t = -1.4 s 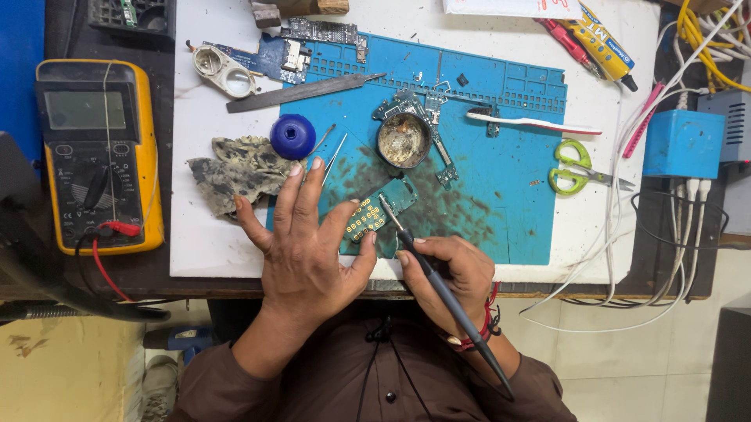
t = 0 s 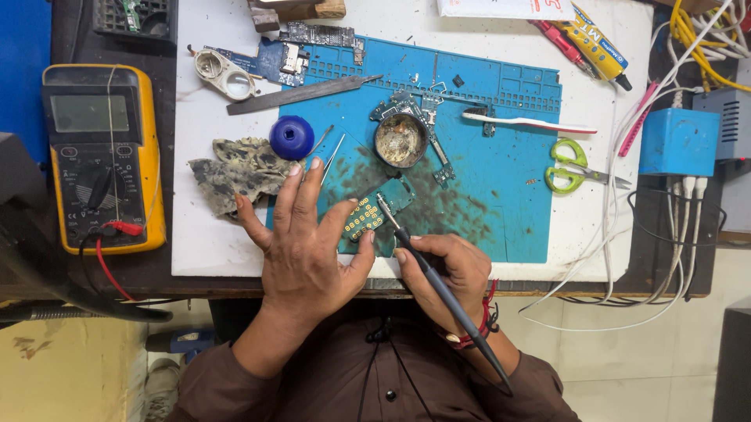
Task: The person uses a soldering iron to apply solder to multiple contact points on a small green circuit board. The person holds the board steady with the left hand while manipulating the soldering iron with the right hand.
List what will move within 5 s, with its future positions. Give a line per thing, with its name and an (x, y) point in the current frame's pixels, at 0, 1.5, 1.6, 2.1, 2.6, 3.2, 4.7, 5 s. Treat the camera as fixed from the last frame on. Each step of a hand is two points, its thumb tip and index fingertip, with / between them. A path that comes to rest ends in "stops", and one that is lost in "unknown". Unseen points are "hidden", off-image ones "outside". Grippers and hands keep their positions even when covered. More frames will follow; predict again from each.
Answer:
grey soldering iron: (445, 294) (494, 295) (478, 298) (485, 319) (454, 299) (449, 297) stops
right hand: (401, 251)/(417, 240) (452, 236)/(461, 234) (441, 244)/(452, 239) (438, 263)/(448, 257) (415, 255)/(431, 250) stops

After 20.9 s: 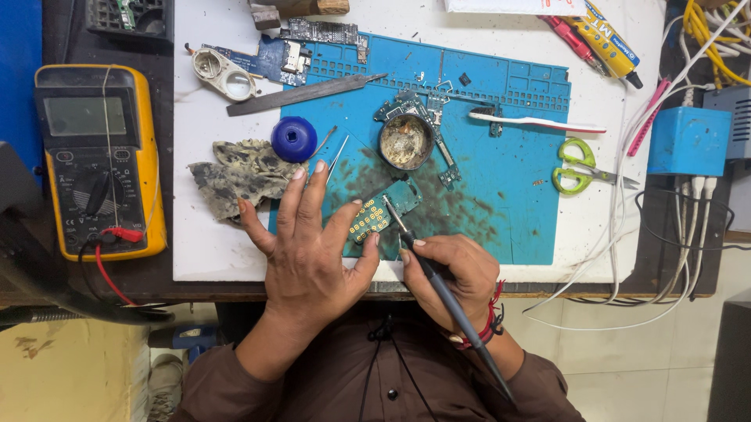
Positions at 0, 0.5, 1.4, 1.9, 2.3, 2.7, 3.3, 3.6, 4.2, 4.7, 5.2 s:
grey soldering iron: (445, 295) (444, 295) (446, 295) (446, 293) (447, 293) (452, 295) (459, 301) (456, 299) stops
right hand: (405, 253)/(420, 245) (405, 252)/(419, 243) (405, 252)/(419, 243) (406, 252)/(422, 242) (406, 254)/(421, 245) (413, 253)/(429, 246) (423, 258)/(437, 257) (419, 257)/(434, 256) stops

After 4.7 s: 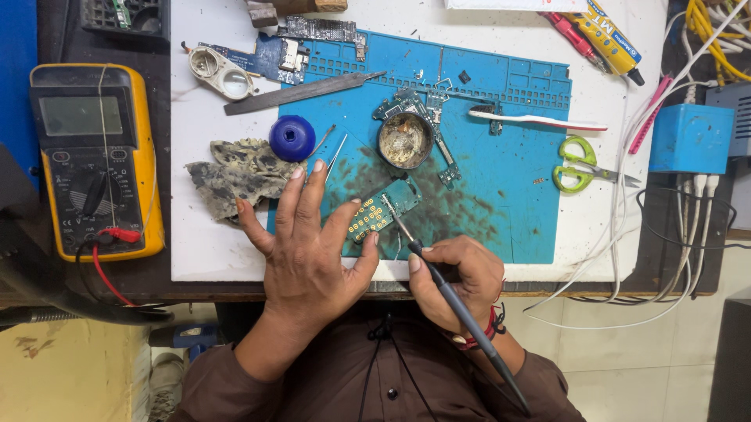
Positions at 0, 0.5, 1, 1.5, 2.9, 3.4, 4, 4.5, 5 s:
grey soldering iron: (452, 298) (453, 297) (454, 298) (463, 298) (538, 324) (513, 374) (492, 416) (502, 388) (482, 345)
left hand: (374, 237)/(354, 208) (375, 236)/(354, 209) (374, 237)/(355, 208) (372, 233)/(350, 198) (347, 363)/(345, 351) (353, 267)/(350, 261) (361, 256)/(353, 246) (362, 268)/(351, 255) (324, 418)/(321, 387)
right hand: (415, 257)/(430, 255) (416, 255)/(431, 253) (417, 256)/(432, 255) (423, 252)/(437, 249) (510, 262)/(517, 249) outside (478, 386)/(496, 378) (477, 356)/(495, 350) (447, 303)/(462, 295)

